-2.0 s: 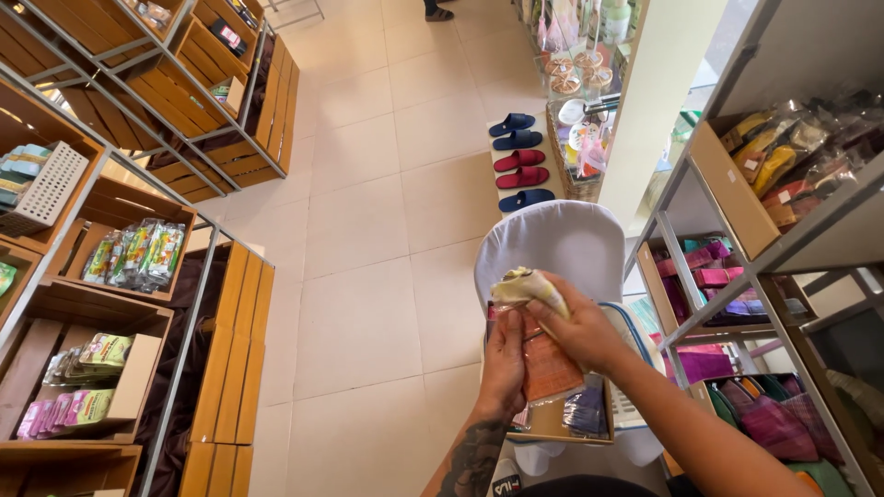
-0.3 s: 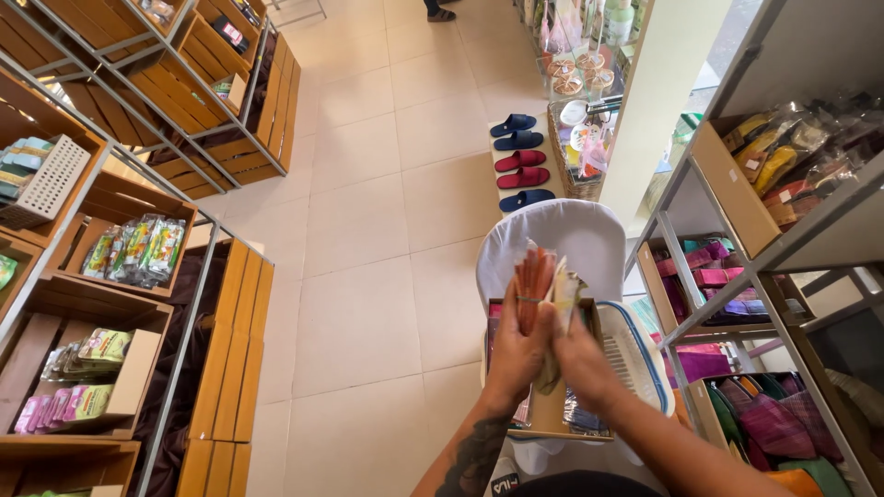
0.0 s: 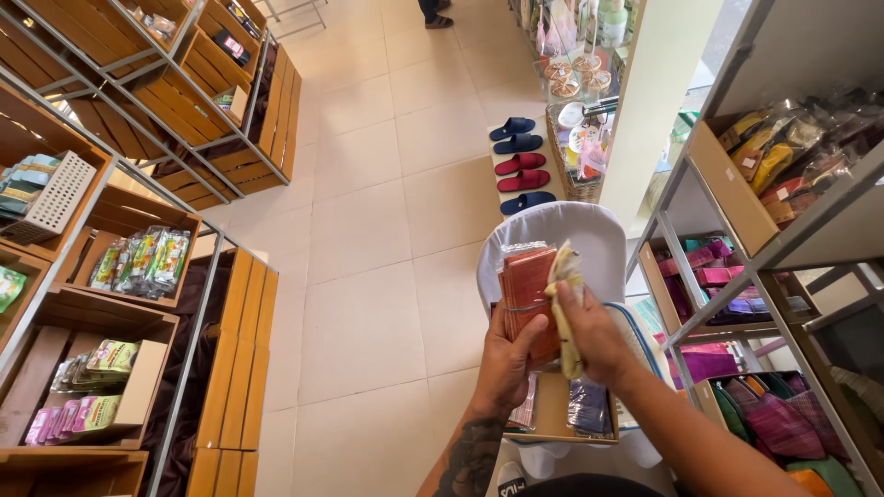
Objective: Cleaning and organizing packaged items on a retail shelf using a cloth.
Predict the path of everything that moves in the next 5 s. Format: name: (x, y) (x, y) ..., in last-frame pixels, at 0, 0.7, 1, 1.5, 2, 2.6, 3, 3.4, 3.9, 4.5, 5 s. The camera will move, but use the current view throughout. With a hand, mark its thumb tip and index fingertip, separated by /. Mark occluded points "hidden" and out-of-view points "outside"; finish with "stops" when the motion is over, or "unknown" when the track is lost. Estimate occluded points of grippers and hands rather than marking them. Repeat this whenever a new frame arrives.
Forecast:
yellow cloth: (565, 297) (528, 316) (548, 306) (529, 322) (525, 335) (515, 318) (515, 318) (517, 317) (522, 306) (570, 351) (604, 395)
orange wrapped bundle: (529, 301) (506, 285) (517, 322) (499, 302) (488, 306) (484, 301) (484, 300) (484, 300) (498, 309) (530, 325) (551, 308)
left hand: (540, 323)/(530, 291) (503, 304)/(517, 276) (522, 317)/(530, 298) (492, 302)/(530, 299) (474, 299)/(508, 289) (484, 304)/(522, 294) (490, 304)/(523, 293) (479, 295)/(525, 294) (503, 308)/(523, 297) (534, 307)/(511, 290) (537, 293)/(528, 278)
right hand: (564, 286)/(544, 281) (523, 349)/(531, 296) (550, 306)/(526, 311) (520, 377)/(525, 329) (534, 376)/(521, 340) (512, 375)/(501, 321) (513, 379)/(506, 326) (513, 375)/(507, 321) (521, 326)/(517, 298) (551, 313)/(544, 294) (575, 344)/(572, 335)

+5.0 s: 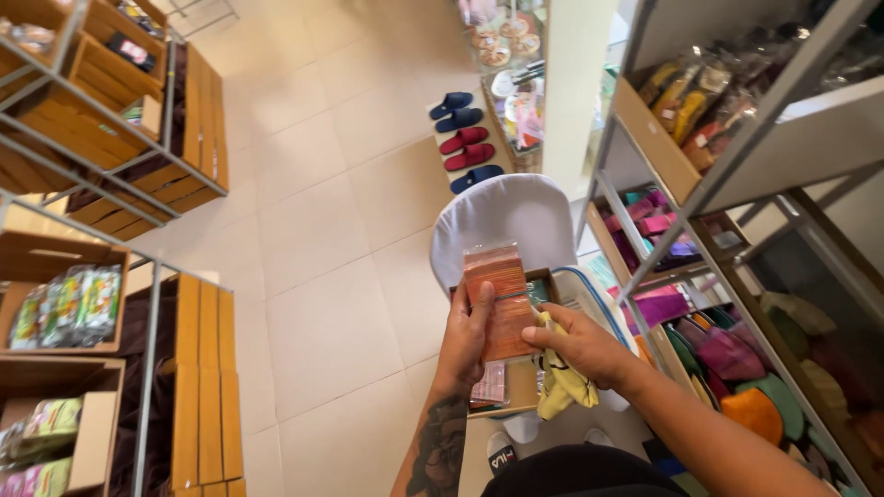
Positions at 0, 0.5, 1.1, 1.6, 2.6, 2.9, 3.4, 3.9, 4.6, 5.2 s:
yellow cloth: (561, 378) (678, 342) (711, 302) (708, 290) (563, 357) (581, 357) (591, 356) (590, 361) (588, 358) (546, 335)
orange wrapped bundle: (500, 298) (673, 262) (724, 242) (756, 233) stops
blue wrapped bundle: (557, 380) (557, 380) (557, 380) (557, 380) (557, 380) (557, 380) (548, 364) (504, 381) (527, 396) (527, 396)
navy wrapped bundle with orange band: hidden hidden hidden hidden hidden hidden hidden (551, 354) (547, 350) (514, 338)
left hand: (484, 285)/(475, 269) (647, 276)/(630, 258) (698, 238)/(672, 230) (656, 258)/(648, 255) (525, 380)/(516, 376) (548, 375)/(534, 369) (556, 368)/(536, 365) (503, 376)/(496, 376) (558, 367)/(538, 370) (525, 341)/(515, 343)
right hand: (526, 332)/(523, 323) (681, 286)/(683, 296) (704, 275)/(744, 244) (685, 278)/(724, 251) (576, 353)/(575, 334) (601, 358)/(602, 341) (611, 355)/(610, 339) (608, 358)/(611, 343) (604, 355)/(607, 343) (559, 317)/(547, 321)

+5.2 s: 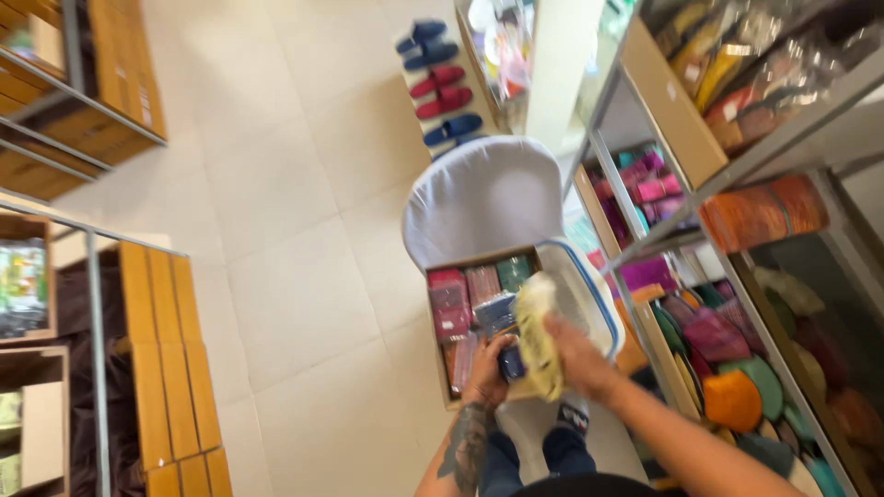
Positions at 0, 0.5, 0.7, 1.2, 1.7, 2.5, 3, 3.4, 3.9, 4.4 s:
yellow cloth: (537, 335) (472, 332) (499, 331) (496, 357) (462, 371) (486, 363) (467, 360) (552, 342) (567, 384) (618, 405)
navy wrapped bundle with orange band: (501, 335) (506, 386) (505, 375) (483, 391) (427, 316) (447, 367) (479, 402) (475, 366) (525, 336) (606, 304)
left hand: (512, 335)/(501, 335) (486, 353)/(499, 329) (486, 355)/(502, 332) (450, 352)/(477, 337) (457, 353)/(478, 319) (444, 358)/(478, 336) (483, 375)/(495, 351) (458, 350)/(502, 346) (526, 348)/(500, 300) (593, 344)/(592, 319)
right hand: (553, 318)/(537, 317) (486, 344)/(491, 291) (504, 332)/(504, 293) (511, 377)/(502, 344) (489, 408)/(476, 359) (513, 362)/(493, 349) (493, 381)/(484, 340) (560, 346)/(565, 288) (536, 404)/(546, 370) (633, 369)/(613, 346)

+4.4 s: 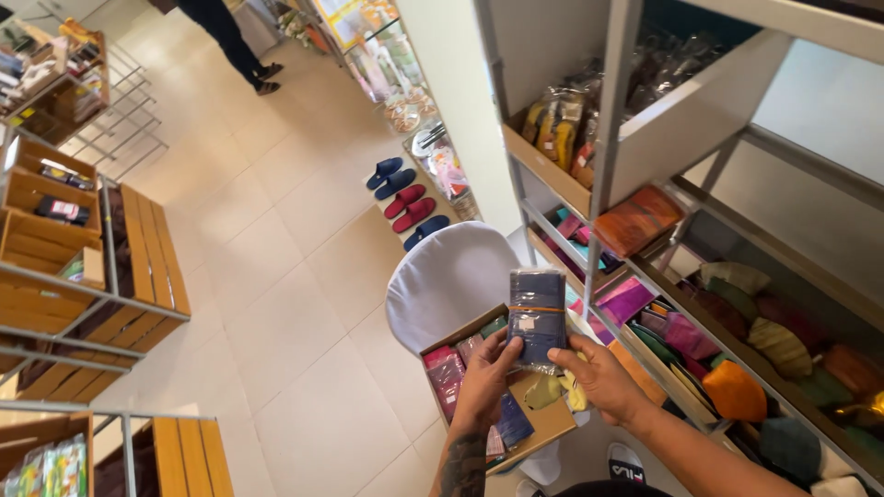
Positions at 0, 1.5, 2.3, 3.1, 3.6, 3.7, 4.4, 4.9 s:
yellow cloth: (558, 392) (655, 348) (570, 363) (513, 398) (503, 390) (504, 389) (508, 396) (518, 434)
navy wrapped bundle with orange band: (537, 318) (674, 272) stops
teal wrapped bundle: (493, 329) (493, 329) (493, 329) (493, 329) (493, 329) (493, 329) (494, 347) (499, 374)
left hand: (516, 343)/(520, 329) (627, 289)/(622, 287) (553, 353)/(554, 349) (487, 406)/(487, 406) (488, 387)/(484, 383) (489, 386)/(483, 381) (487, 391)/(485, 390) (495, 386)/(499, 393)
right hand: (556, 357)/(543, 345) (659, 339)/(663, 311) (566, 379)/(581, 331) (511, 400)/(515, 391) (491, 373)/(516, 361) (495, 370)/(518, 360) (511, 368)/(523, 375) (523, 401)/(525, 405)

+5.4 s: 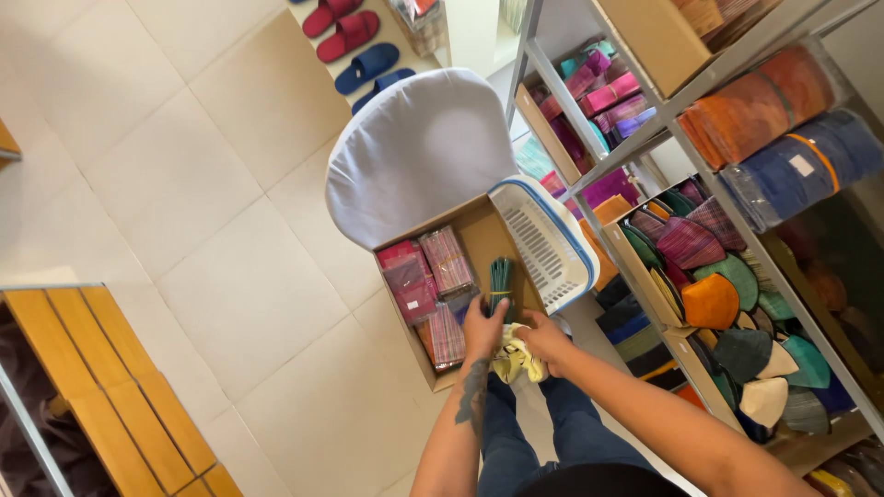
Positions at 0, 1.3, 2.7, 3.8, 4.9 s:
yellow cloth: (517, 359) (465, 264) (434, 399) (443, 410) (575, 321)
teal wrapped bundle: (499, 287) (469, 326) (397, 316) (436, 350) (519, 327)
left hand: (507, 300)/(485, 295) (481, 347)/(461, 307) (394, 333)/(425, 316) (377, 325)/(411, 312) (519, 364)/(489, 292)
right hand: (515, 329)/(525, 314) (484, 273)/(483, 245) (445, 445)/(434, 380) (477, 431)/(453, 388) (553, 357)/(555, 293)

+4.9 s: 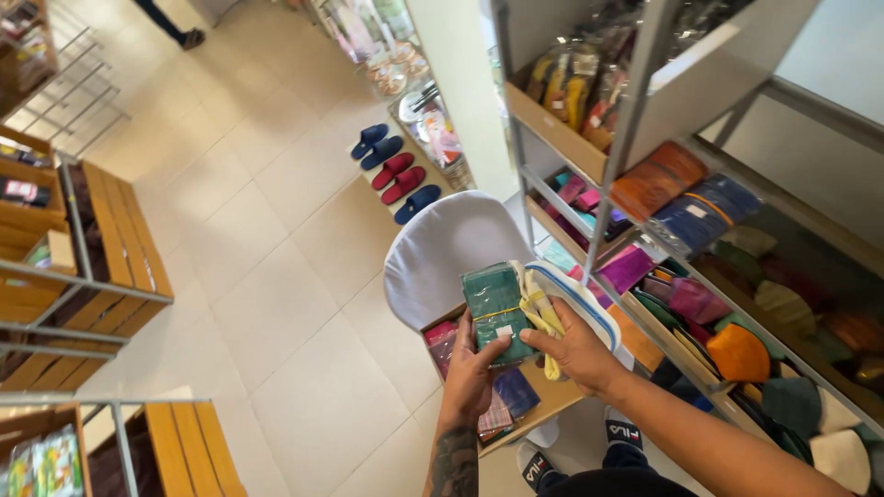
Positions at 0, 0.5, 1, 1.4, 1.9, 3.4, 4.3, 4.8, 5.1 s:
yellow cloth: (541, 312) (637, 350) (693, 351) (703, 347) (690, 340) (502, 385) (485, 381) (514, 397) (518, 403)
teal wrapped bundle: (499, 313) (605, 269) (713, 274) (708, 272) (730, 271) stops
pink striped wrapped bundle: hidden (472, 342) (472, 342) (472, 342) (472, 342) (472, 342) (468, 343) (479, 365) (476, 377)
left hand: (503, 344)/(482, 301) (613, 294)/(577, 251) (716, 288)/(690, 258) (702, 304)/(677, 257) (683, 299)/(676, 263) (487, 376)/(482, 372) (467, 392)/(467, 386) (457, 369)/(462, 366) (473, 371)/(473, 365)
right hand: (528, 337)/(528, 297) (630, 318)/(627, 300) (738, 316)/(716, 311) (712, 318)/(736, 290) (693, 321)/(708, 302) (498, 362)/(500, 363) (486, 366)/(490, 366) (517, 383)/(513, 393) (521, 397)/(523, 402)

